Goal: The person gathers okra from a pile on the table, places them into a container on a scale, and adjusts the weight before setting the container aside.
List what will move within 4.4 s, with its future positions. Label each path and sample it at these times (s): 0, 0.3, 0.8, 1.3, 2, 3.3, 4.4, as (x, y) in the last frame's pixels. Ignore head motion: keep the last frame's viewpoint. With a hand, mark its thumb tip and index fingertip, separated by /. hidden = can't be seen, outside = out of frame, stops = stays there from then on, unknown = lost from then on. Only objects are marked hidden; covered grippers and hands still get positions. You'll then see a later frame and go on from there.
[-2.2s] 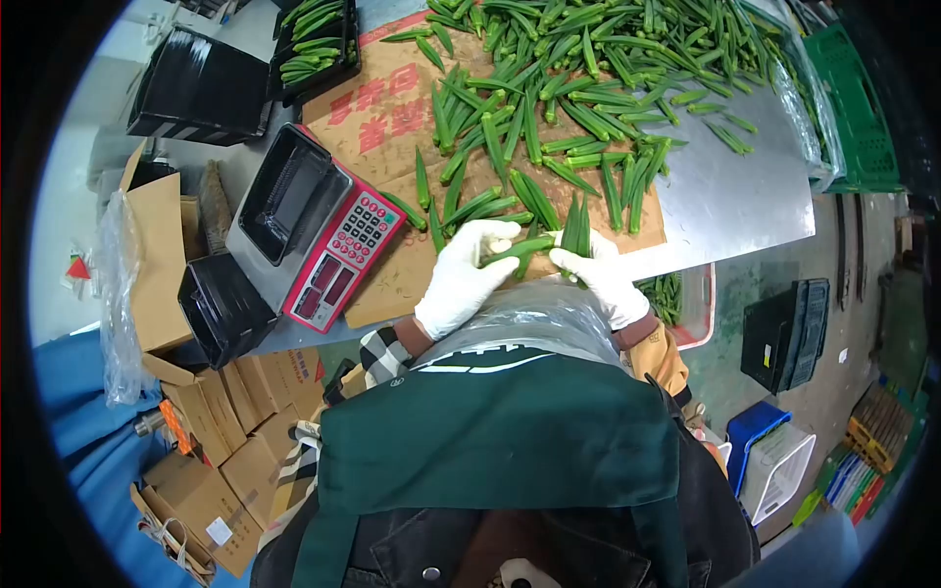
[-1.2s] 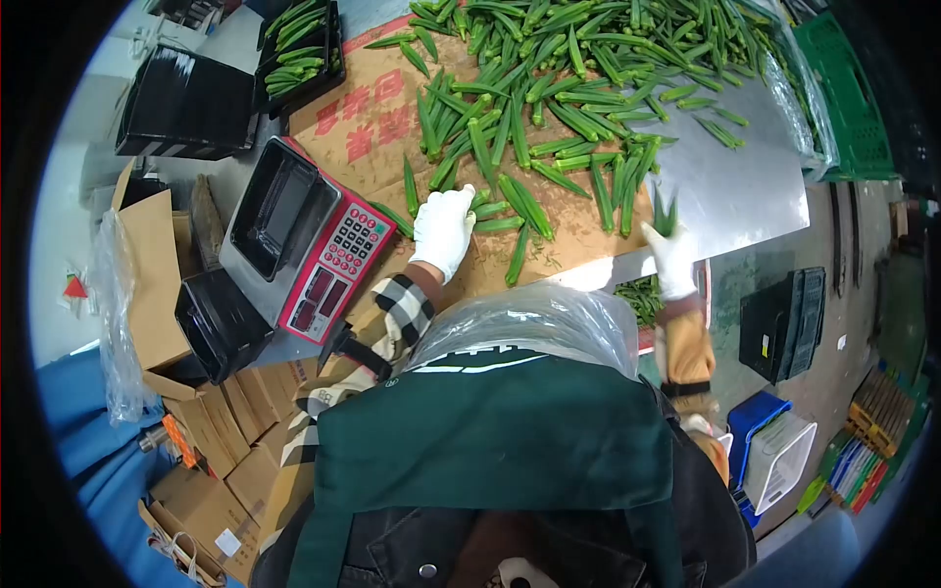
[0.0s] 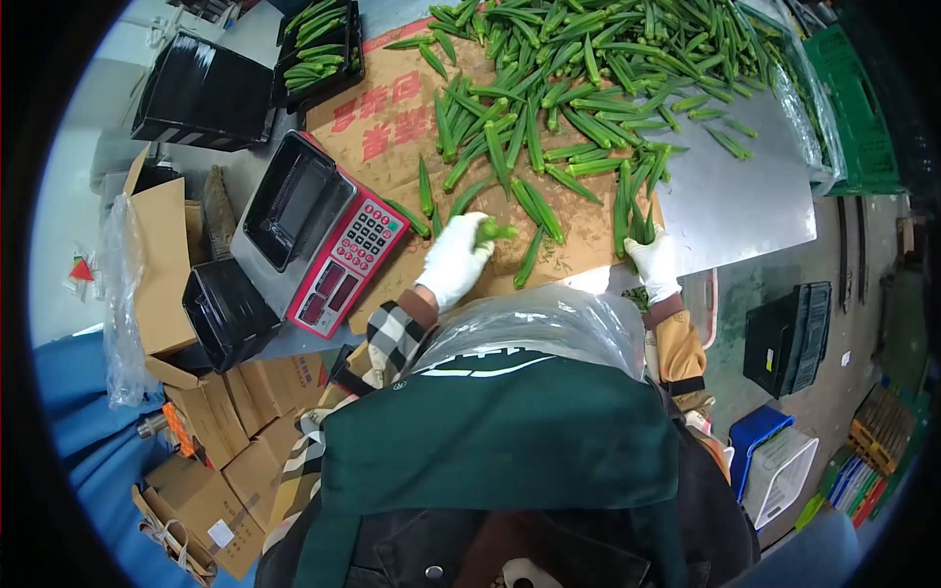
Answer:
bunch of green okra: (491, 231) (477, 198) (431, 231) (452, 248) (460, 249) (289, 201) (294, 55)
bunch of green okra: (641, 225) (623, 206) (571, 185) (557, 183) (527, 191) (304, 186) (296, 202)
left hand: (489, 243)/(484, 217) (471, 215)/(459, 192) (436, 240)/(419, 237) (458, 243)/(467, 228) (463, 253)/(484, 224) (220, 196)/(240, 179) (253, 167)/(236, 184)
right hand: (626, 239)/(637, 225) (611, 220)/(631, 201) (569, 197)/(577, 176) (558, 201)/(568, 176) (532, 216)/(547, 188) (269, 158)/(283, 168) (318, 237)/(284, 208)

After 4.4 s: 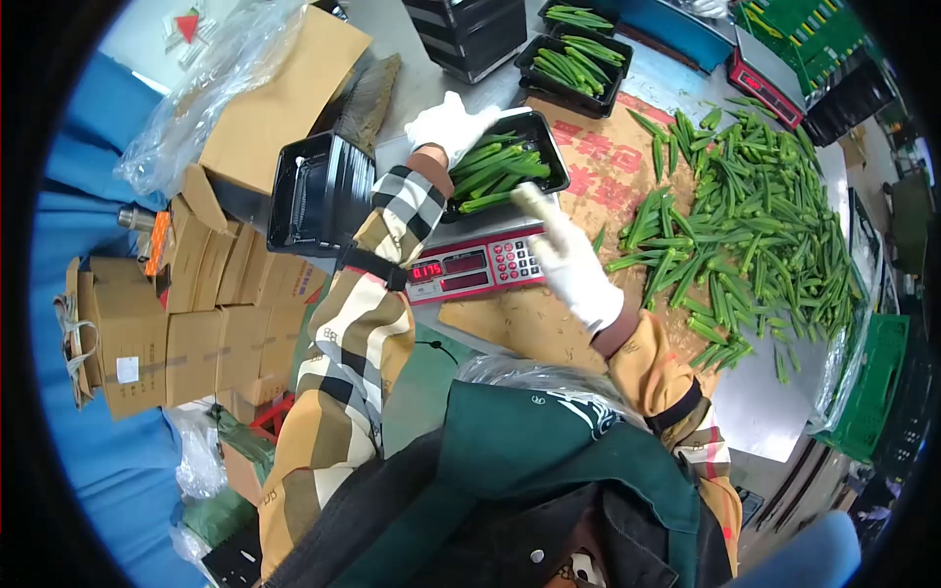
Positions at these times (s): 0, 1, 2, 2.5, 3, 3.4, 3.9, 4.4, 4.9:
black plastic tray: (500, 163) (577, 53) stops
black plastic tray: (312, 196) (312, 196) (312, 196) (324, 200) (461, 181) (467, 193) stops
handful of green okra: hidden hidden hidden hidden hidden hidden (646, 250) (681, 264) (670, 263)
handful of green okra: hidden hidden hidden (655, 320) (613, 363) (670, 340) (745, 364) (744, 374) (721, 355)
left hand: (497, 115)/(451, 105) (414, 171)/(414, 169) (514, 55)/(494, 38) (323, 185)/(324, 188) (469, 237)/(469, 225) (607, 269)/(617, 227) (641, 256)/(638, 246) (675, 277)/(667, 259) (661, 273)/(663, 245)
right hand: (534, 243)/(525, 191) (637, 366)/(637, 372) (658, 353)/(658, 351) (646, 330)/(662, 321) (626, 367)/(622, 356) (664, 353)/(672, 341) (738, 362)/(743, 361) (734, 375)/(745, 374) (713, 352)/(727, 354)

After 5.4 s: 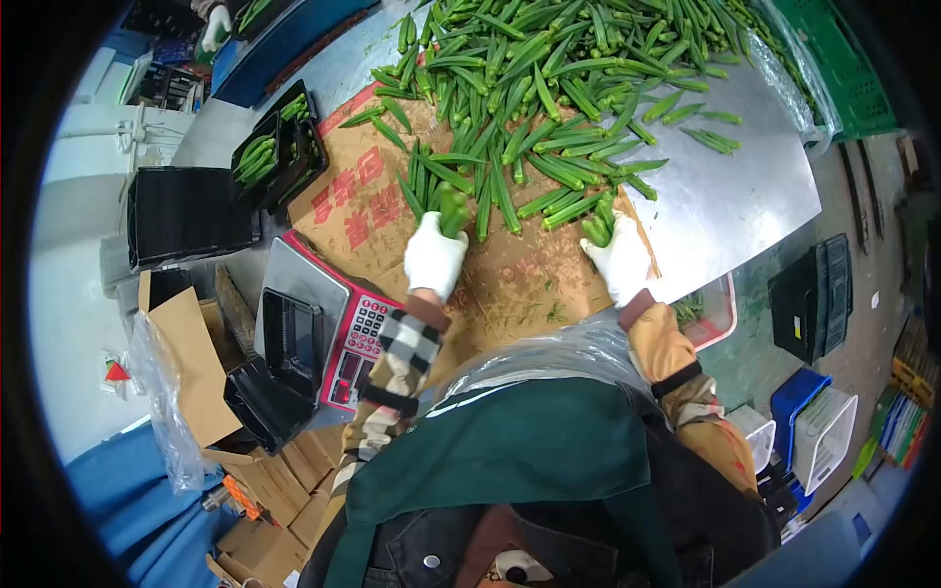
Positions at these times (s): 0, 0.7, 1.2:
handful of green okra: (451, 210) (494, 195) (470, 259)
handful of green okra: (600, 223) (563, 216) (529, 255)
left hand: (459, 233)/(444, 221) (492, 213)/(473, 194) (483, 256)/(492, 237)
right hand: (586, 237)/(612, 210) (583, 221)/(576, 203) (518, 266)/(511, 254)

